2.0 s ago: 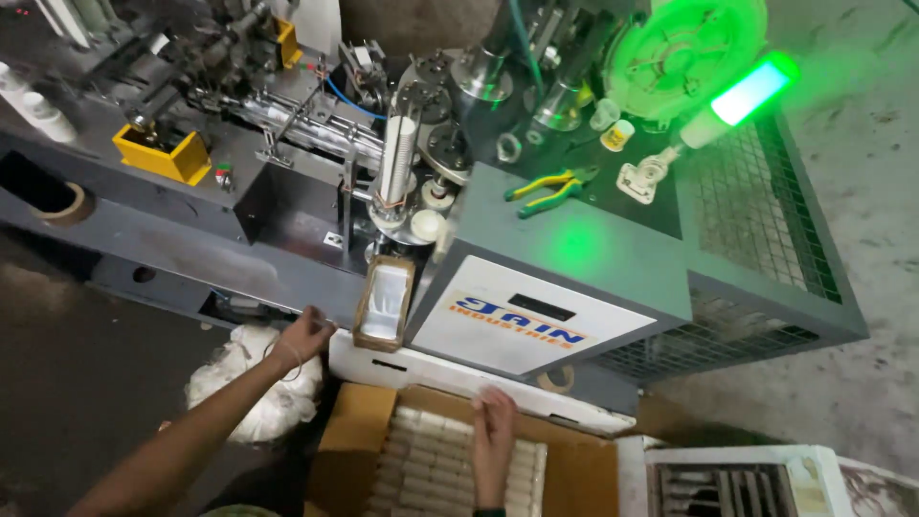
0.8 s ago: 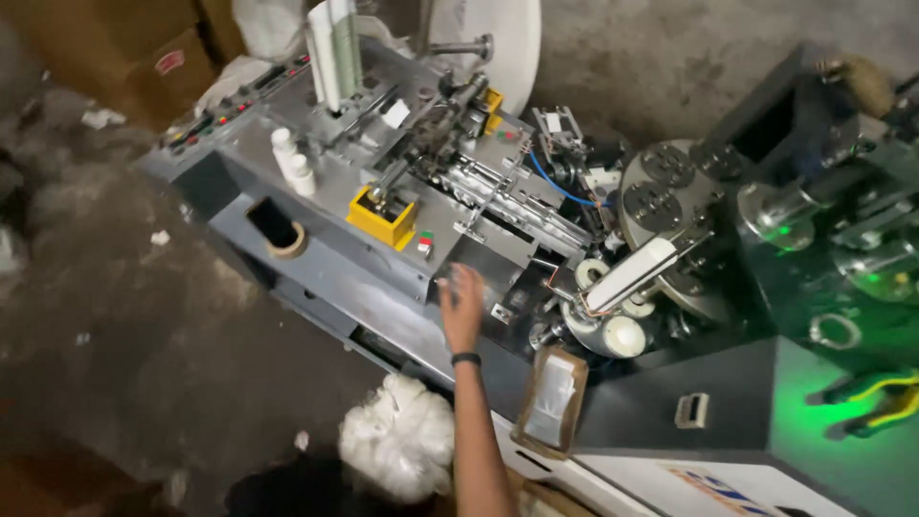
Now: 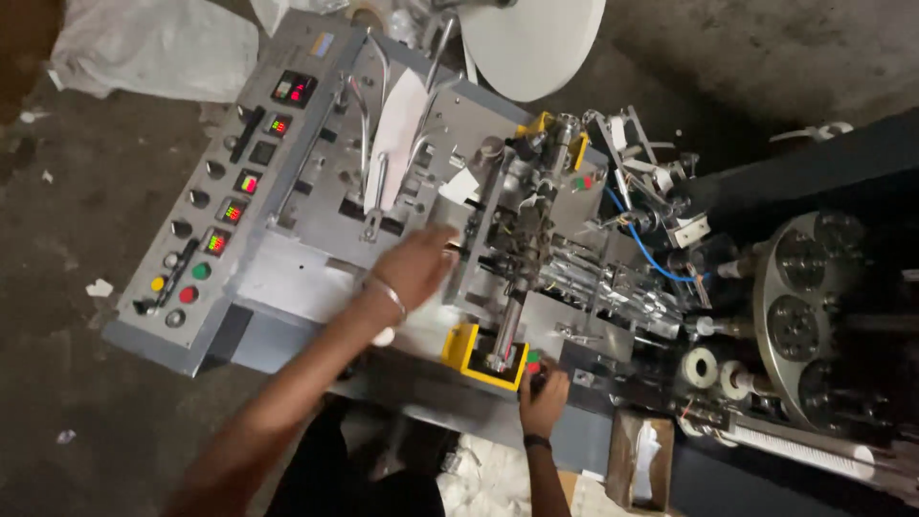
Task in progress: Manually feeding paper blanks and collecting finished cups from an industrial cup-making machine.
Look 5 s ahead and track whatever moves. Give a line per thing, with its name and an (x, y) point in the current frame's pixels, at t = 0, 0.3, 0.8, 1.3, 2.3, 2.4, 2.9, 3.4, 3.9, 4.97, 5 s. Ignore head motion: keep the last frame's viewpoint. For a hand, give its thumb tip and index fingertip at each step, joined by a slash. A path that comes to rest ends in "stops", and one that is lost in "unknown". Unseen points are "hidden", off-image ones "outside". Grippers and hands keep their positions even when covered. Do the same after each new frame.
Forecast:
white paper cup blank: (459, 187) (460, 182) hidden hidden hidden hidden hidden (466, 181) (406, 328) (280, 326) (282, 325)
left hand: (450, 260)/(451, 239) (454, 184)/(475, 169) (465, 188)/(472, 189) (460, 190)/(468, 189) (460, 186)/(463, 188) (461, 185)/(461, 186) (459, 187)/(461, 186) (485, 163)/(507, 153) (400, 331)/(414, 298) (276, 265)/(305, 229) (277, 265)/(306, 230)
right hand: (527, 372)/(544, 364) (530, 359)/(550, 354) (539, 360)/(549, 358) (538, 360)/(548, 360) (541, 359)/(555, 363) (540, 359)/(556, 362) (538, 357)/(556, 362) (538, 360)/(555, 366) (463, 349)/(488, 308) (449, 188)/(447, 189) (449, 188)/(447, 189)

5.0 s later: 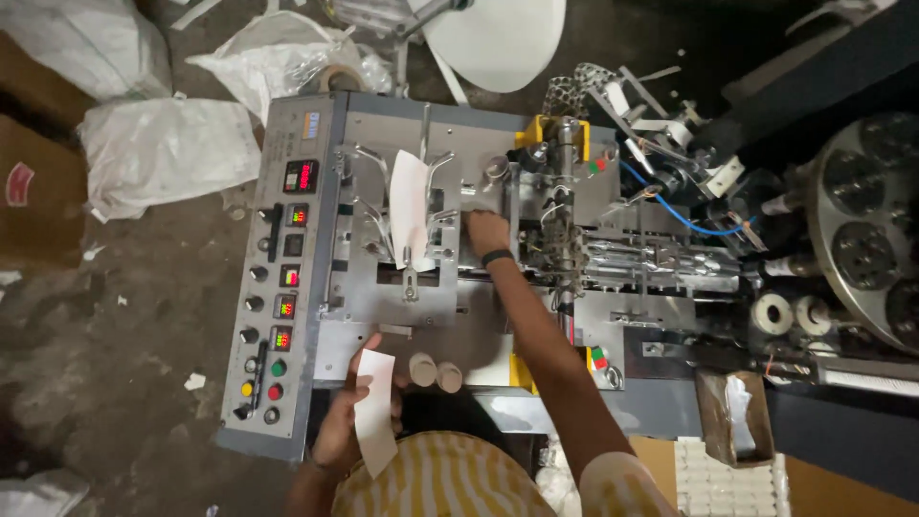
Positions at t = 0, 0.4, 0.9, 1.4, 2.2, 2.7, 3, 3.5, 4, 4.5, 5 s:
white paper cup blank: (375, 412) (361, 410) (368, 406) (377, 400) (380, 396) (368, 390) (353, 368) (423, 435) (418, 459) (452, 470) (434, 448)
white paper cup blank: hidden hidden hidden hidden hidden (471, 216) (468, 227) (432, 441) hidden hidden hidden
left hand: (365, 388)/(373, 337) (353, 389)/(363, 339) (364, 384)/(365, 337) (374, 373)/(378, 331) (376, 369)/(376, 329) (363, 363)/(363, 326) (351, 342)/(354, 322) (415, 419)/(435, 375) (418, 432)/(430, 398) (456, 447)/(470, 428) (433, 399)/(430, 391)
right hand: (474, 224)/(473, 225) (468, 221)/(471, 219) (471, 222)/(470, 216) (472, 220)/(466, 219) (467, 221)/(468, 217) (475, 209)/(484, 198) (495, 211)/(500, 210) (451, 392)/(436, 363) (618, 360)/(626, 346) (596, 367)/(604, 355) (580, 396)/(586, 378)

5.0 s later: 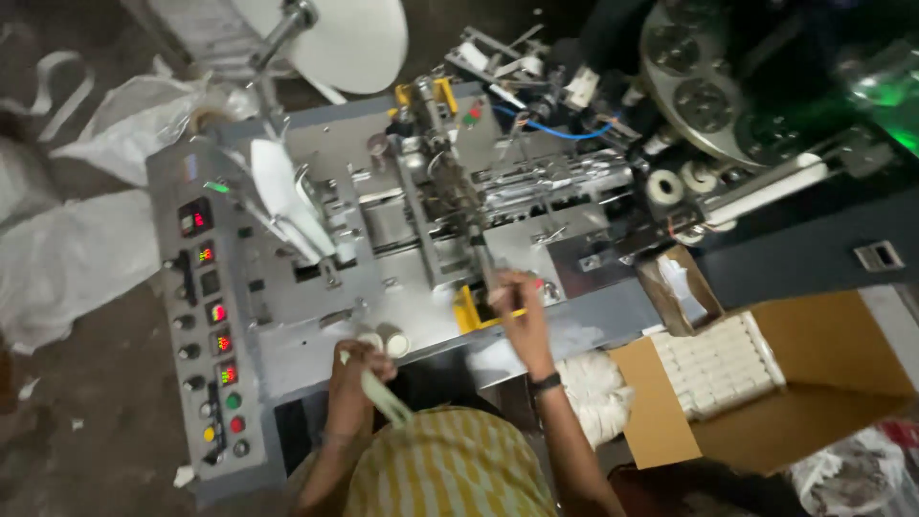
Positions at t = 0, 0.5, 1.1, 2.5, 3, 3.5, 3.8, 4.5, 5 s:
white paper cup blank: (382, 396) (372, 364) (348, 382) (411, 352) (191, 162) (275, 188) hidden hidden hidden
left hand: (365, 352)/(363, 348) (357, 360)/(348, 368) (372, 385)/(361, 367) (398, 389)/(395, 397) (231, 217)/(239, 226) (287, 248)/(271, 228) (331, 348)/(321, 337) (337, 375)/(301, 348) (382, 445)/(349, 438)
right hand: (496, 299)/(497, 282) (388, 379)/(385, 345) (386, 395)/(388, 380) (427, 331)/(426, 317) (420, 342)/(416, 329) (427, 342)/(427, 327) (402, 365)/(400, 315) (453, 353)/(442, 337) (709, 219)/(715, 199)

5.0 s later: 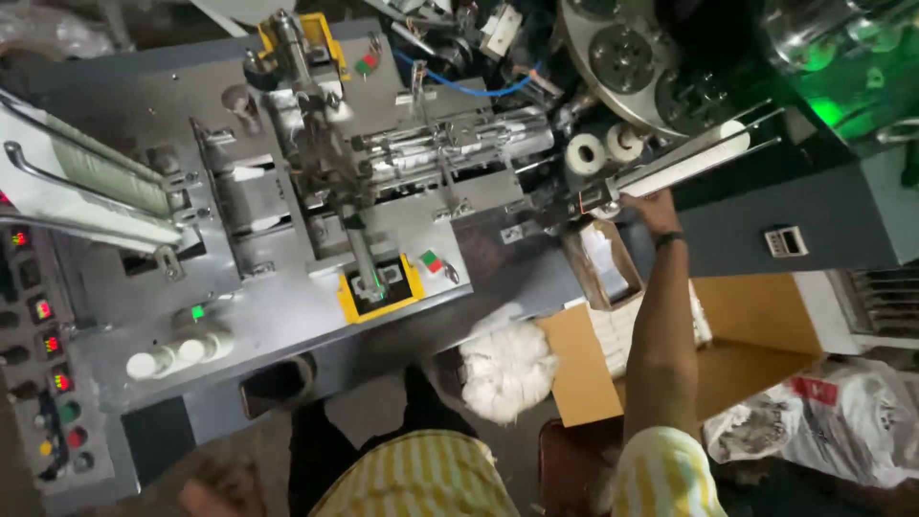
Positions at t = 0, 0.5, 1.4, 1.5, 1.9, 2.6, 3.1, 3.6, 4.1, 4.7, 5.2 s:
long stack of paper cups: (686, 161) (816, 125) (163, 516) (170, 494) outside outside outside (200, 486) (222, 444) (214, 413) (229, 410)
short stack of paper cups: hidden hidden hidden hidden hidden hidden hidden hidden (235, 326) (213, 334) (213, 334)
left hand: (245, 452)/(206, 447) (339, 414)/(323, 384) (133, 490)/(203, 449) (129, 490)/(173, 440) outside/(71, 480) (52, 511)/(82, 470) (52, 516)/(82, 474) outside/(179, 473) (188, 478)/(190, 439) (177, 461)/(168, 431) (182, 436)/(184, 421)
right hand: (624, 193)/(632, 171) (732, 174)/(765, 135) (134, 430)/(133, 404) (146, 389)/(153, 353) (146, 385)/(147, 346) (133, 391)/(123, 355) (135, 395)/(119, 359) (148, 401)/(136, 407) (202, 358)/(219, 330) (201, 402)/(204, 368) (192, 396)/(194, 370)

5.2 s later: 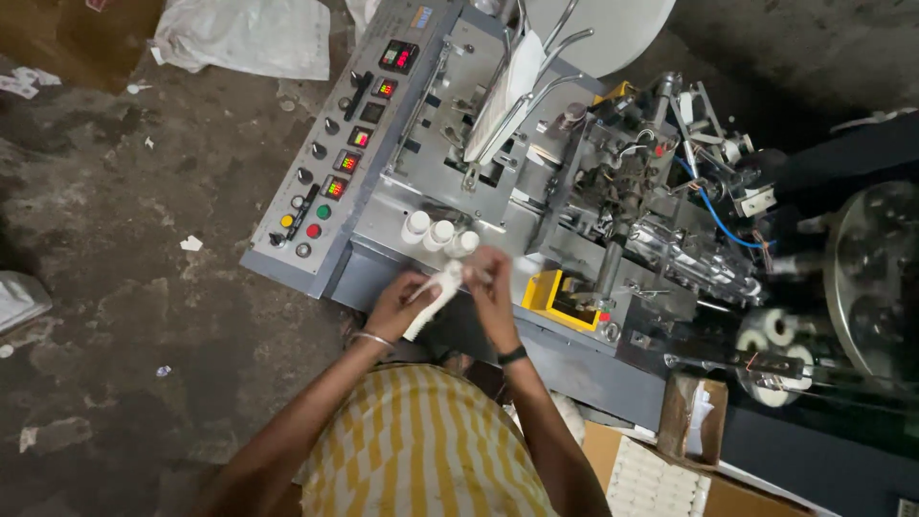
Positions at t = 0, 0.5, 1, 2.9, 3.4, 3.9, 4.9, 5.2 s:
long stack of paper cups: (434, 299) (499, 275) (483, 251) (470, 249) stops
single white paper cup: hidden (445, 287) (431, 291) (559, 359) stops
clear plastic sleeve: hidden hidden hidden (722, 407) (740, 473) (642, 404) (508, 318) (479, 323)
left hand: (438, 293)/(430, 283) (451, 285)/(449, 276) (439, 298)/(430, 283) unknown
right hand: (468, 273)/(475, 258) (486, 283)/(497, 272) (477, 264)/(501, 242) (733, 426)/(739, 422) (762, 488)/(754, 478) (702, 399)/(698, 375) (492, 331)/(500, 324) (495, 341)/(483, 327)

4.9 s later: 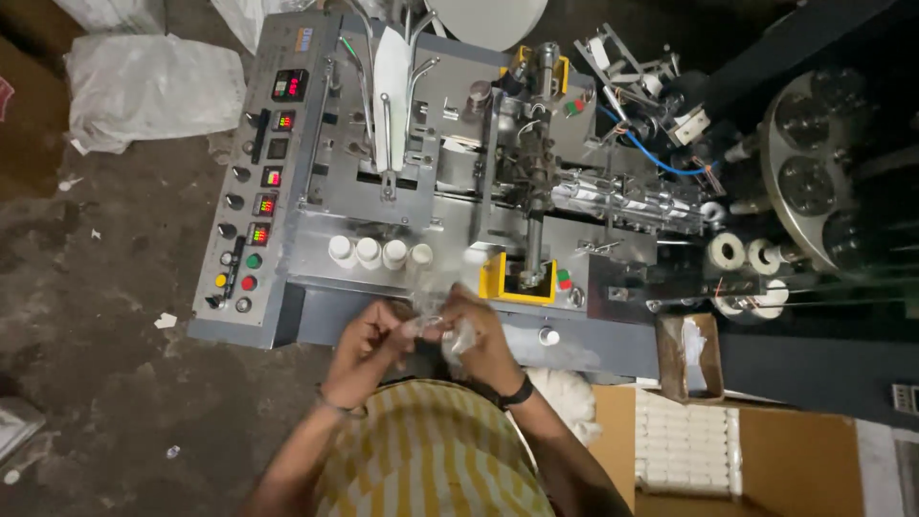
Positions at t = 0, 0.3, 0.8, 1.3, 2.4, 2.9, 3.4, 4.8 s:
long stack of paper cups: (421, 258) (421, 258) (418, 256) (472, 335) hidden hidden hidden hidden
clear plastic sleeve: (439, 327) (424, 336) (420, 260) (407, 362) (522, 375) (483, 345) (462, 339) (411, 318)
left hand: (407, 332)/(403, 336) (413, 333)/(422, 334) (415, 292)/(419, 277) (415, 327)/(416, 310) (508, 372)/(507, 366) (474, 340)/(468, 345) (439, 338)/(435, 338) (396, 324)/(395, 301)
right hand: (428, 344)/(431, 336) (445, 349)/(429, 339) (447, 266)/(438, 255) (405, 359)/(399, 346) (526, 392)/(541, 343) (476, 367)/(492, 335) (453, 349)/(457, 331) (408, 331)/(398, 320)

